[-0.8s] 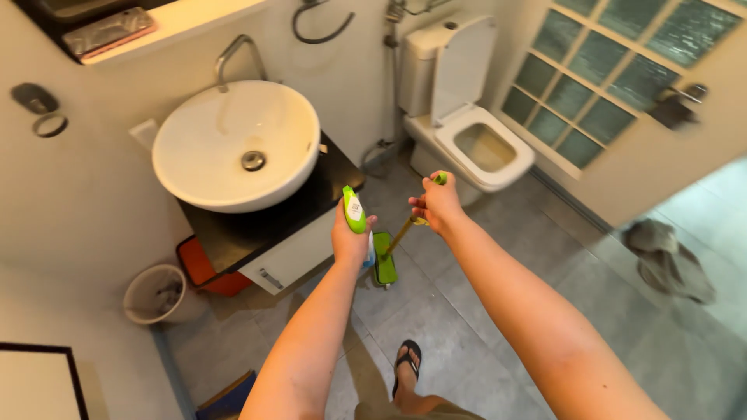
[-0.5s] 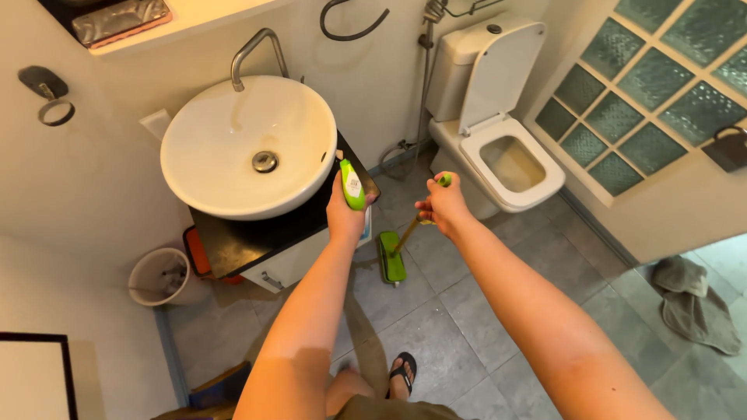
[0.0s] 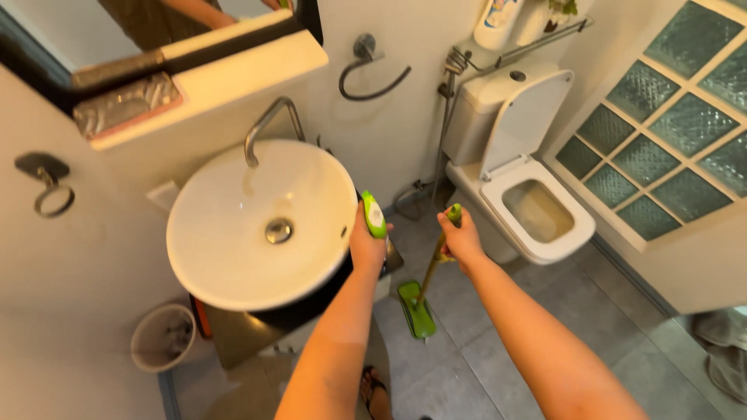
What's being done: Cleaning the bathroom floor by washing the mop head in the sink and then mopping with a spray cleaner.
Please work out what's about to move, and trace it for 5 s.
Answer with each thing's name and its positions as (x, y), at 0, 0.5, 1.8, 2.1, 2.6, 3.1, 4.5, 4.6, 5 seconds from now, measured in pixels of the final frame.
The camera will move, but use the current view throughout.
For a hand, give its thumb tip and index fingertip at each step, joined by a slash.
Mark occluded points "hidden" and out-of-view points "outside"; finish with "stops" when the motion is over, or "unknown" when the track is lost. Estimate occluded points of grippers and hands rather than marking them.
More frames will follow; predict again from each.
spray bottle with green trigger head: (375, 226) (368, 236) (355, 232) stops
flat mop with yellow handle and green head: (433, 266) (431, 271) (492, 112) (457, 137) (468, 133) (499, 127) (466, 131) (466, 124) (414, 125)
grey mop pad with green edge: hidden hidden hidden hidden (439, 225) (448, 219) (464, 195) (456, 201) (421, 223)
left hand: (385, 229)/(365, 199) (379, 229)/(341, 198) (529, 94)/(509, 78) (429, 212)/(411, 197) (408, 206)/(421, 208) (453, 210)/(448, 207) (493, 139)/(475, 141) (479, 149)/(465, 151) (425, 170)/(407, 171)
right hand: (438, 217)/(444, 217) (433, 251)/(437, 252) (431, 219)/(442, 191) (439, 170)/(445, 164) (446, 164)/(445, 164) (452, 178)/(475, 144) (447, 207)/(451, 196) (467, 181)/(476, 171) (398, 105)/(405, 95)

